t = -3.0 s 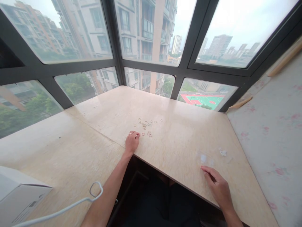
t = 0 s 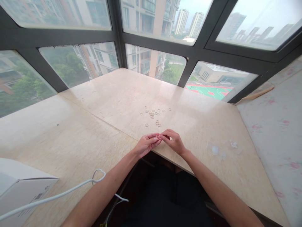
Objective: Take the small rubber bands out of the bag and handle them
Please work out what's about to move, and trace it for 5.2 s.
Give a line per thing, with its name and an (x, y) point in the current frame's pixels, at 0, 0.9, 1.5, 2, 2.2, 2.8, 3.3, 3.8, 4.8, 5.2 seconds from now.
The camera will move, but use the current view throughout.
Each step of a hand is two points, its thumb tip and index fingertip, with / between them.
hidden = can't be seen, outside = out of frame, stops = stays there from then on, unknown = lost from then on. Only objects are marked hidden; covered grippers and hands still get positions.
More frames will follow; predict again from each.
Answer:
small red rubber band: (159, 125) (160, 126) (162, 130) (160, 135) hidden hidden hidden hidden hidden hidden
small red rubber band: (157, 123) (157, 123) (157, 123) (157, 123) (157, 123) (157, 123) (157, 123) (157, 124) (157, 133) hidden
right hand: (161, 136)/(160, 137) (161, 127)/(161, 128) (163, 129)/(162, 130) (160, 135)/(159, 136) (160, 134)/(159, 136) (160, 135)/(159, 135) (160, 135)/(160, 135) (158, 126)/(156, 125) (158, 133)/(157, 136) (156, 126)/(155, 126)

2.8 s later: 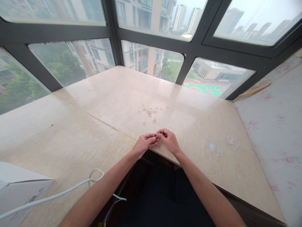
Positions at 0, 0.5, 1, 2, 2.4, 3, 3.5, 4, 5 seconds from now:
small red rubber band: (155, 122) (155, 122) (154, 123) (154, 132) hidden hidden hidden hidden hidden
small red rubber band: (144, 124) (144, 124) (144, 124) (144, 124) (144, 124) (144, 123) (153, 125) (156, 132) hidden
left hand: (158, 138)/(158, 136) (157, 136)/(158, 136) (155, 135)/(154, 136) (153, 133)/(154, 132) (154, 132)/(153, 133) (153, 132)/(153, 134) (153, 132)/(153, 133) (156, 133)/(157, 134) (157, 135)/(158, 134)
right hand: (157, 134)/(157, 134) (158, 133)/(157, 134) (155, 124)/(154, 124) (156, 132)/(155, 134) (153, 124)/(153, 124) (147, 123)/(146, 124) (152, 126)/(153, 127) (156, 132)/(157, 132) (158, 134)/(155, 134)

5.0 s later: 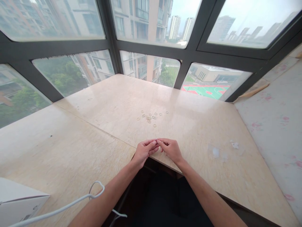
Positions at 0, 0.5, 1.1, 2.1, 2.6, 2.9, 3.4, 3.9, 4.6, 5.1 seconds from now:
bunch of red rubber bands: (156, 142) (157, 142) (172, 144) (209, 155) (207, 156) (209, 157) (209, 160) (211, 162) (211, 162) (211, 159)
left hand: (157, 142)/(158, 141) (160, 142)/(161, 142) (172, 145)/(171, 144) (209, 158)/(209, 156) (207, 158)/(208, 157) (209, 159)/(208, 158) (210, 161)/(209, 161) (213, 164)/(211, 165) (217, 165)/(211, 165) (215, 163)/(209, 162)
right hand: (158, 141)/(155, 141) (159, 143)/(156, 139) (174, 148)/(171, 143) (214, 159)/(209, 154) (213, 159)/(208, 153) (213, 160)/(208, 156) (212, 162)/(210, 159) (215, 163)/(212, 162) (214, 162)/(213, 162) (213, 162)/(211, 156)

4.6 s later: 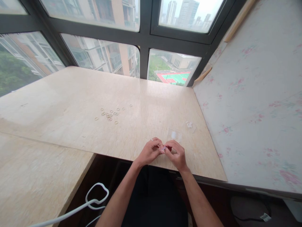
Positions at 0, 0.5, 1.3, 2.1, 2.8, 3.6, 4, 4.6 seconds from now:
bunch of red rubber bands: (163, 149) (163, 146) (162, 146) (163, 146) (164, 143) (172, 136) stops
left hand: (166, 150)/(162, 151) (165, 149)/(162, 149) (164, 148)/(162, 147) (164, 146)/(162, 147) (166, 142)/(164, 143) (172, 133)/(173, 134) (170, 133)/(173, 133) (170, 141)/(168, 142)
right hand: (166, 148)/(164, 148) (164, 148)/(162, 143) (165, 147)/(161, 144) (166, 146)/(163, 145) (172, 144)/(172, 143) (181, 143)/(180, 142) stops

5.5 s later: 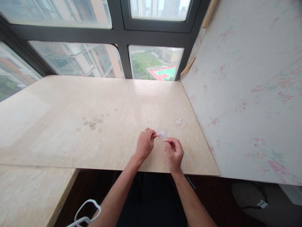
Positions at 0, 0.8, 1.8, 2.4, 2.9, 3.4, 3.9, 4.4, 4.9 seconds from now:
small yellow rubber band: (100, 130) (100, 130) (100, 130) (101, 133) (101, 135) (91, 140) (93, 141) (89, 140) (90, 140)
left hand: (155, 133)/(155, 137) (125, 142)/(127, 146) (94, 146)/(96, 147) (93, 147)/(96, 147) (93, 147)/(96, 147) (83, 145)/(92, 139) (86, 143)/(91, 140) (84, 142)/(87, 143) (85, 142)/(88, 143)
right hand: (167, 143)/(166, 141) (165, 143)/(164, 142) (102, 142)/(101, 137) (98, 134)/(102, 136) (101, 136)/(102, 137) (84, 141)/(91, 141) (86, 142)/(91, 142) (84, 133)/(89, 133) (90, 126)/(91, 125)

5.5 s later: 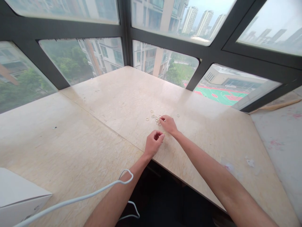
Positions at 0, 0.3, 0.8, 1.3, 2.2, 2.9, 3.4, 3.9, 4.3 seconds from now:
small yellow rubber band: (164, 134) (164, 134) (162, 131) (161, 130) stops
small yellow rubber band: (159, 119) (160, 120) (162, 121) (163, 128) (162, 130) hidden hidden hidden hidden
small yellow rubber band: hidden hidden hidden hidden hidden (154, 116) (155, 116) (160, 127) (160, 129)
left hand: (164, 135)/(163, 136) (165, 135)/(163, 136) (162, 132)/(160, 133) (161, 130)/(159, 131) (163, 132)/(162, 133) (159, 130)/(159, 132) stops
right hand: (161, 120)/(160, 121) (160, 121)/(160, 122) (162, 120)/(162, 122) (163, 128)/(164, 129) (164, 129)/(164, 130) (156, 116)/(154, 116) (156, 117)/(156, 119) (163, 129)/(161, 129) (164, 134)/(160, 132)

